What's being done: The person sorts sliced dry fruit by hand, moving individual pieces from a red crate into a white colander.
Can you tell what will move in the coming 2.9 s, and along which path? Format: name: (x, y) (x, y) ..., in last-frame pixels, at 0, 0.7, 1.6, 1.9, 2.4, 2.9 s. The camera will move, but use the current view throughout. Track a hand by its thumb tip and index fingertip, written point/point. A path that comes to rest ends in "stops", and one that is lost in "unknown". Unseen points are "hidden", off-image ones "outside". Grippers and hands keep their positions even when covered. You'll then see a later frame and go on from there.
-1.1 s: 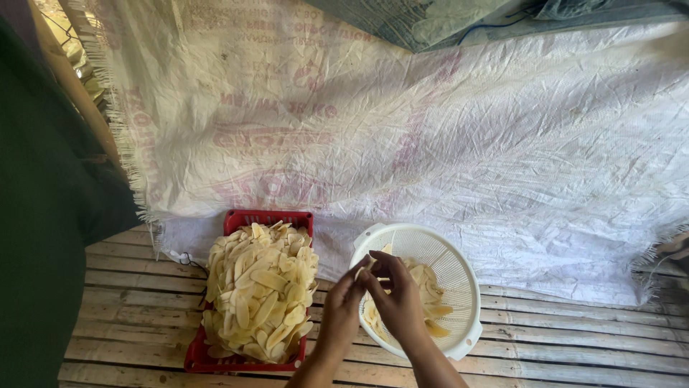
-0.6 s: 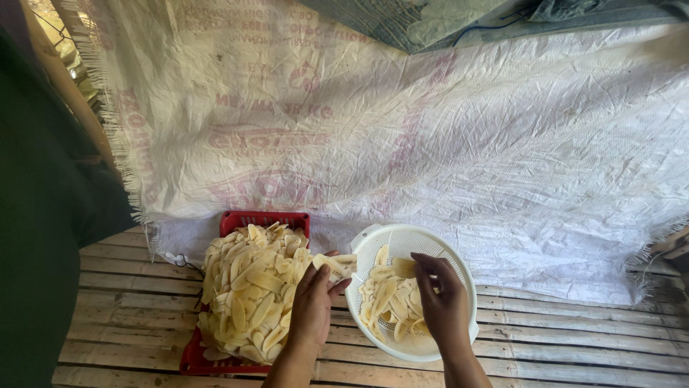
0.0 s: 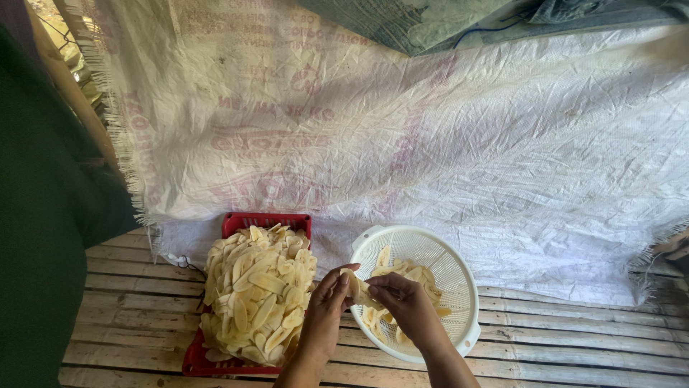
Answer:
pale dried fruit slice: hidden hidden hidden (337, 314) (424, 278) (423, 284)
left hand: (342, 276)/(357, 268) (371, 301)/(362, 272) (303, 305)/(294, 296) (337, 305)/(327, 295) (257, 264)/(244, 254) (263, 267)/(236, 252)
right hand: (373, 290)/(368, 284) (379, 291)/(374, 276) (385, 289)/(380, 281) (349, 317)/(346, 297) (409, 276)/(410, 261) (408, 279)/(408, 265)

